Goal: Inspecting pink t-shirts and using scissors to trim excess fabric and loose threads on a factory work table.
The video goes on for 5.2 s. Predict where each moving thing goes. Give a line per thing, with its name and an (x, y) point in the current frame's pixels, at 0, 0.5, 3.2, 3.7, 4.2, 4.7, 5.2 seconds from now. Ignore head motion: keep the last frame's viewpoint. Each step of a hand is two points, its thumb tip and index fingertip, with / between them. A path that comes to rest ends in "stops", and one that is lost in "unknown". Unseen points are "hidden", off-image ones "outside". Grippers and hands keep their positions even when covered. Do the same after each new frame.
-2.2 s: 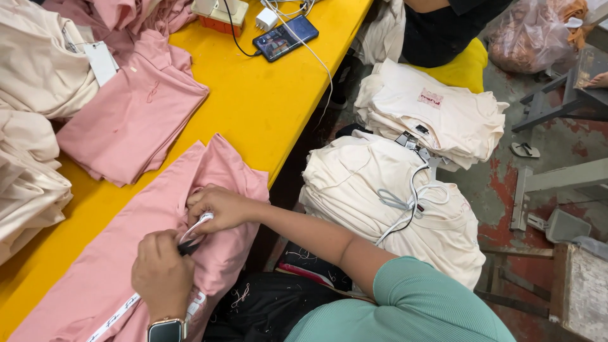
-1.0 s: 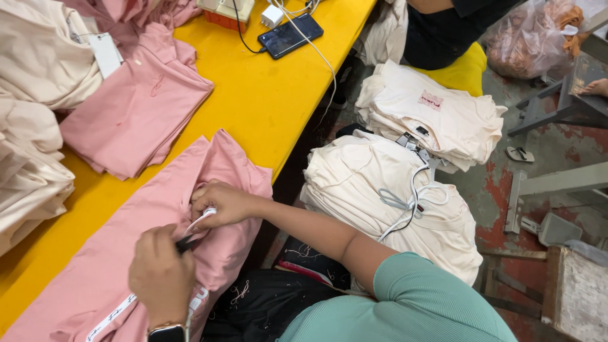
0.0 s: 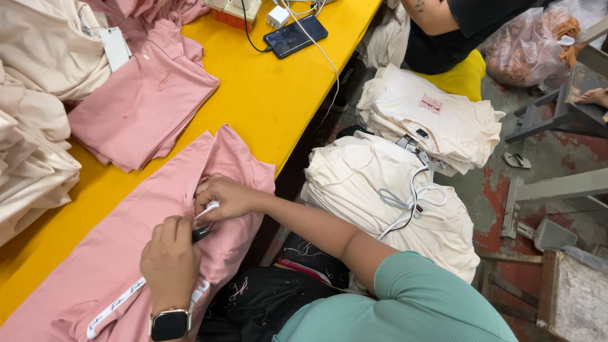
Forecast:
pink t-shirt with white FUBU logo: (152, 245) (150, 247) (190, 201) (143, 262) (130, 310) stops
black thread snips: (199, 234) (199, 231) (198, 242) (197, 245) (174, 251) (190, 249) (183, 241)
left hand: (187, 241)/(189, 219) (187, 236)/(189, 215) (196, 240)/(189, 223) (190, 257)/(186, 237) (176, 263)/(167, 250) (189, 254)/(186, 245) (180, 254)/(181, 238)
right hand: (197, 222)/(200, 219) (196, 223)/(199, 218) (204, 224)/(202, 220) (201, 240)/(195, 236) (204, 248)/(203, 243) (207, 248)/(207, 243) (212, 240)/(212, 234)

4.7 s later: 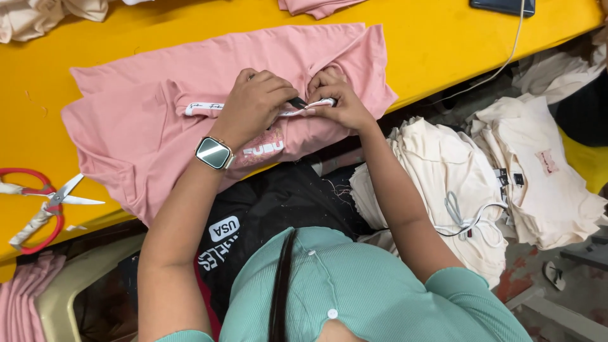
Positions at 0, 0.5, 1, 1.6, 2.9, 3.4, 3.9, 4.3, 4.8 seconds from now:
pink t-shirt with white FUBU logo: (223, 112) (225, 108) (262, 96) (259, 96) (228, 104) (250, 96) (262, 92) (249, 96) (226, 111)
black thread snips: (295, 102) (326, 84) (357, 115) (345, 113) (318, 95) hidden hidden hidden hidden
left hand: (292, 104)/(294, 97) (291, 96)/(301, 84) (300, 109)/(304, 105) (289, 116)/(298, 104) (293, 116)/(300, 101) (120, 102)/(129, 80) (150, 131)/(161, 117) (308, 114)/(302, 90) (245, 110)/(237, 115)
right hand: (307, 112)/(308, 109) (313, 109)/(315, 106) (311, 111)/(315, 111) (323, 113)/(312, 112) (309, 117)/(310, 112) (308, 111)/(300, 112) (341, 108)/(338, 103) (329, 111)/(314, 107) (324, 76)/(319, 68)

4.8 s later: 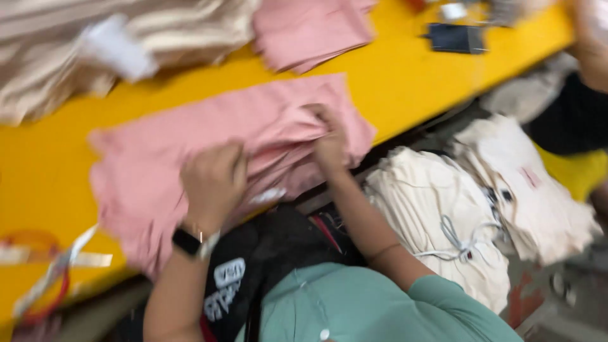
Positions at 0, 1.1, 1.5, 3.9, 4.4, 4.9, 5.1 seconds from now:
pink t-shirt with white FUBU logo: (228, 157) (227, 159) (231, 161) (284, 128) (285, 127) (264, 138) (262, 142)
left hand: (246, 155)/(239, 159) (223, 124)/(218, 134) (294, 186)/(287, 175) (262, 97)/(253, 49) (256, 96)/(243, 65) (256, 94)/(245, 74) (257, 98)/(236, 61)
right hand: (313, 118)/(308, 112) (301, 148)/(293, 150) (308, 149)/(297, 146) (415, 57)/(424, 46) (430, 40)/(453, 33) (380, 87)/(388, 88) (369, 91)/(374, 85)

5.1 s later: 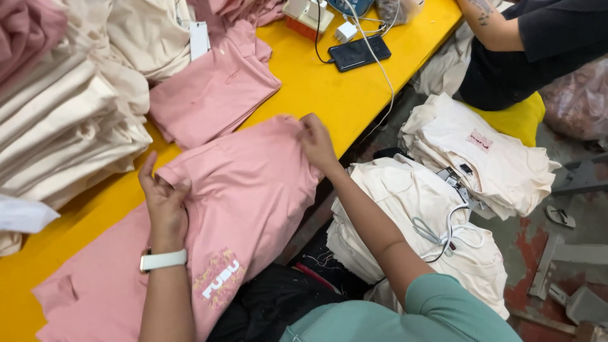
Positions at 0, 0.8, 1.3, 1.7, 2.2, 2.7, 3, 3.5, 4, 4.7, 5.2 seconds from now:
pink t-shirt with white FUBU logo: (209, 223) (195, 246) (190, 260) (187, 260) (192, 256) (173, 285) (169, 286) (178, 294) (187, 270) (166, 302) (171, 294)
red-handled scissors: outside outside outside outside outside outside outside outside outside outside (191, 322)
left hand: (188, 183)/(152, 159) (251, 196)/(231, 176) (186, 277)/(159, 258) (241, 284)/(241, 257) (223, 286)/(217, 268) (166, 301)/(155, 265) (164, 313)/(144, 273) outside/(193, 311) outside outside outside/(174, 334)
right hand: (296, 132)/(298, 125) (303, 135)/(301, 135) (255, 217)/(236, 202) (255, 273)/(252, 263) (304, 235)/(293, 226) (301, 202)/(301, 218) (308, 191)/(290, 200) (317, 194)/(316, 222) (240, 216)/(214, 138) (188, 270)/(194, 247) (207, 272)/(198, 241)

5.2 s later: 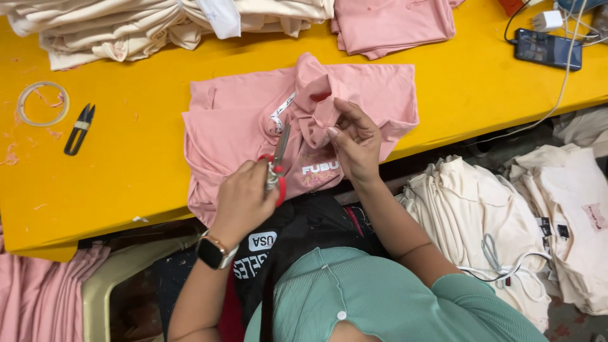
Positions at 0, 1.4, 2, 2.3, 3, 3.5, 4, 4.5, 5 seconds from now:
pink t-shirt with white FUBU logo: (295, 128) (291, 128) (284, 130) (286, 129) (294, 128) (300, 136) (300, 129) (301, 127) (310, 123)
red-handled scissors: (276, 169) (308, 166) (310, 165) (311, 165) (102, 153) (107, 154) stops
left hand: (275, 190)/(269, 164) (303, 191)/(302, 162) (306, 191)/(305, 163) (307, 188)/(307, 160) (102, 160)/(91, 156) (189, 111)/(182, 113) (131, 105)/(122, 89) (254, 143)/(258, 130) (254, 108)/(260, 100)
right hand: (328, 130)/(338, 100) (332, 142)/(349, 108) (330, 142)/(348, 107) (328, 142)/(346, 108) (420, 95)/(420, 96) (356, 119)/(353, 103) (232, 116)/(228, 79) (307, 78)/(308, 60) (300, 182)/(295, 191)

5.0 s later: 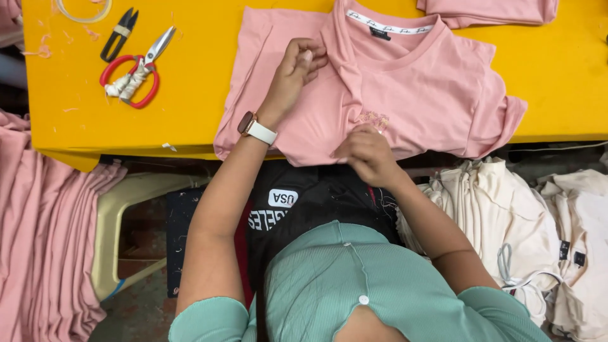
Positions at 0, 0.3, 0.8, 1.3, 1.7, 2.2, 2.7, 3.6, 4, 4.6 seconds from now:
pink t-shirt with white FUBU logo: (371, 87) (366, 95) (367, 94) (371, 93) (370, 91) (364, 103) (364, 106) (393, 91) (393, 92) (388, 93)
red-handled scissors: (140, 69) (140, 69) (140, 69) (140, 69) (140, 69) (140, 69) (140, 69) (141, 69) (308, 136) (335, 141)
left hand: (310, 57)/(319, 50) (326, 141)/(329, 109) (277, 142)/(274, 133) (256, 138)/(259, 102) (272, 142)/(271, 111) (308, 166)/(311, 143) (296, 152)/(319, 138) (151, 92)/(128, 80) (306, 161)/(305, 130) (328, 160)/(329, 139)
right hand: (343, 150)/(334, 158) (336, 115)/(337, 123) (376, 134)/(364, 135) (409, 114)/(394, 103) (416, 110)/(391, 110) (450, 122)/(421, 147) (368, 155)/(368, 134) (369, 97)/(403, 51) (368, 112)/(400, 62) (362, 120)/(396, 75)

